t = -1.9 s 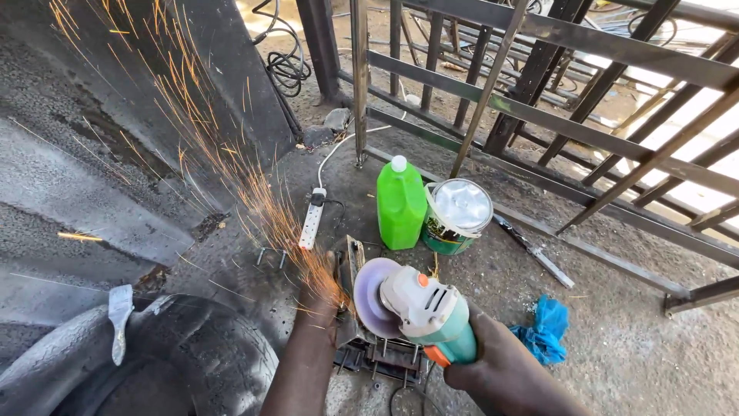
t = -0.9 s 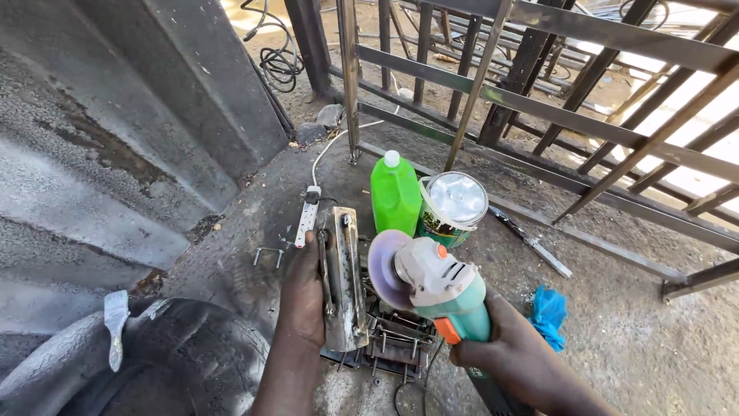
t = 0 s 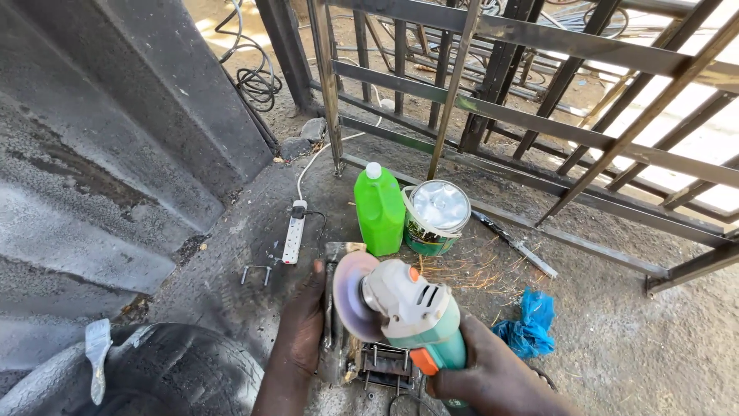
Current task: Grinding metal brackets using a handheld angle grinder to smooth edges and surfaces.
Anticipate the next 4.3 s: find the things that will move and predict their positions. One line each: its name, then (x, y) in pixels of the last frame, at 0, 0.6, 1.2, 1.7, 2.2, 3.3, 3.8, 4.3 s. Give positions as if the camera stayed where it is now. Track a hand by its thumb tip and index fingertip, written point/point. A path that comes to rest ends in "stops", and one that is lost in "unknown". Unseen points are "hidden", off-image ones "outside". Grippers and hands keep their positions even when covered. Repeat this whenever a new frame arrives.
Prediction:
teal angle grinder: (418, 312) (416, 313) (453, 264) (439, 274) (442, 265) (447, 289) (458, 293) (468, 297)
welded metal bracket with handle: (339, 310) (336, 313) (352, 326) (357, 349) (348, 308) hidden hidden hidden
welded metal bracket with handle: hidden hidden hidden hidden hidden (327, 339) (342, 325) (320, 307)
left hand: (321, 265)/(353, 269) (315, 264)/(343, 261) (341, 267)/(365, 287) (364, 286)/(379, 315) (327, 263)/(350, 277) (259, 310)/(260, 319) (341, 336)/(348, 354) (324, 308)/(329, 305)
right hand: (429, 384)/(415, 318) (425, 390)/(413, 331) (450, 331)/(455, 271) (463, 334)/(468, 298) (449, 327)/(459, 290) (441, 330)/(438, 329) unknown

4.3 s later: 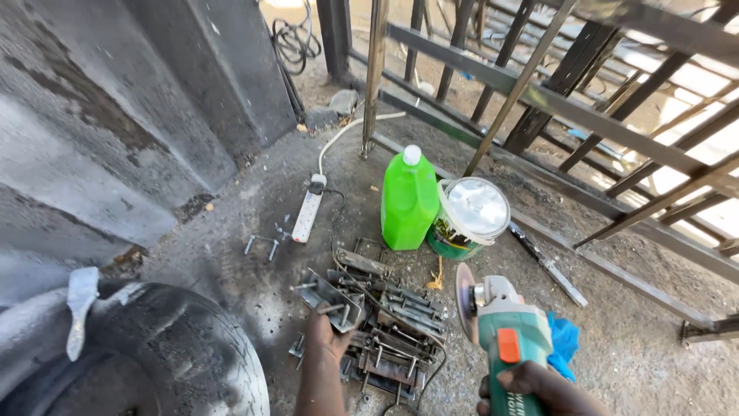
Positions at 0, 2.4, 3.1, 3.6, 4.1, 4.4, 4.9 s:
teal angle grinder: (510, 326) (443, 324) (455, 346) (479, 301) (438, 335) (437, 334) (436, 341)
welded metal bracket with handle: (328, 300) (369, 311) (356, 315) (379, 334) (347, 315) stops
left hand: (331, 301)/(337, 298) (346, 262)/(349, 270) (333, 252)/(364, 264) (371, 265)/(396, 301) (329, 277)/(351, 285) (325, 268)/(340, 283) (333, 266)/(350, 274)
right hand: (510, 378)/(489, 375) (449, 368)/(454, 337) (459, 413)/(450, 372) (469, 378)/(470, 311) outside/(439, 342) outside/(443, 364) outside/(434, 357)

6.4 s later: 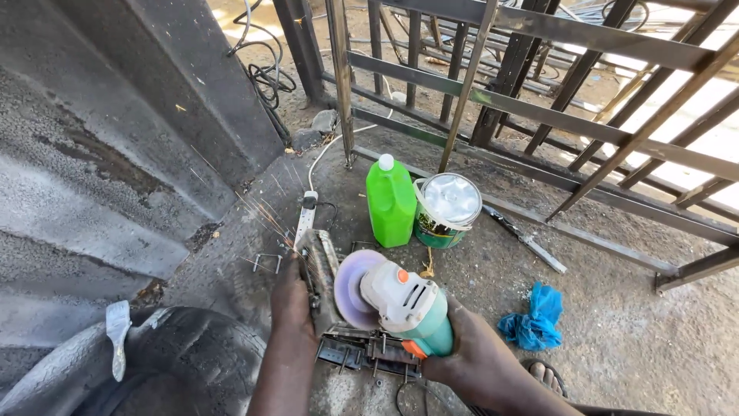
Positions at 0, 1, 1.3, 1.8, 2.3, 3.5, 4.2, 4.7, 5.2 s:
teal angle grinder: (409, 307) (410, 309) (425, 291) (398, 346) (413, 323) (434, 282) (451, 264) (436, 271) (441, 271)
welded metal bracket with handle: (326, 283) (334, 293) (336, 279) (293, 272) (296, 273) (345, 286) (348, 290) (358, 308) (362, 315)
left hand: (297, 256)/(315, 258) (310, 251)/(322, 255) (303, 246)/(328, 251) (245, 244)/(278, 232) (241, 249)/(271, 234) (326, 248)/(344, 252) (327, 250)/(353, 273) (346, 264)/(374, 286) (350, 271)/(377, 295)
right hand: (423, 366)/(412, 319) (428, 369)/(410, 308) (427, 349)/(424, 306) (421, 399)/(403, 364) (425, 378)/(424, 332) (446, 342)/(444, 315) (451, 320)/(455, 275) (446, 328)/(464, 293) (448, 329)/(460, 289)

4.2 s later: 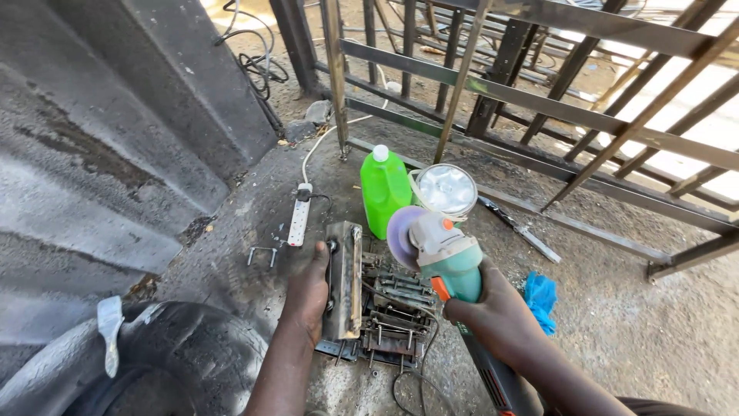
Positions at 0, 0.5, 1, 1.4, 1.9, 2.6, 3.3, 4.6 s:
teal angle grinder: (447, 254) (432, 262) (437, 261) stops
welded metal bracket with handle: (343, 281) (353, 298) (357, 305) (364, 309) (370, 312) (356, 300) stops
left hand: (321, 241)/(349, 263) (341, 254)/(370, 277) (345, 261)/(372, 286) (357, 267)/(376, 292) (356, 268)/(364, 276) (337, 252)/(346, 272) (343, 252)/(363, 271) (344, 248)/(351, 256)
right hand: (446, 311)/(451, 265) (441, 318)/(460, 283) (443, 320)/(456, 280) (445, 316)/(458, 289) (446, 317)/(454, 284) (444, 317)/(459, 274) (451, 320)/(472, 284) (454, 319)/(471, 281)

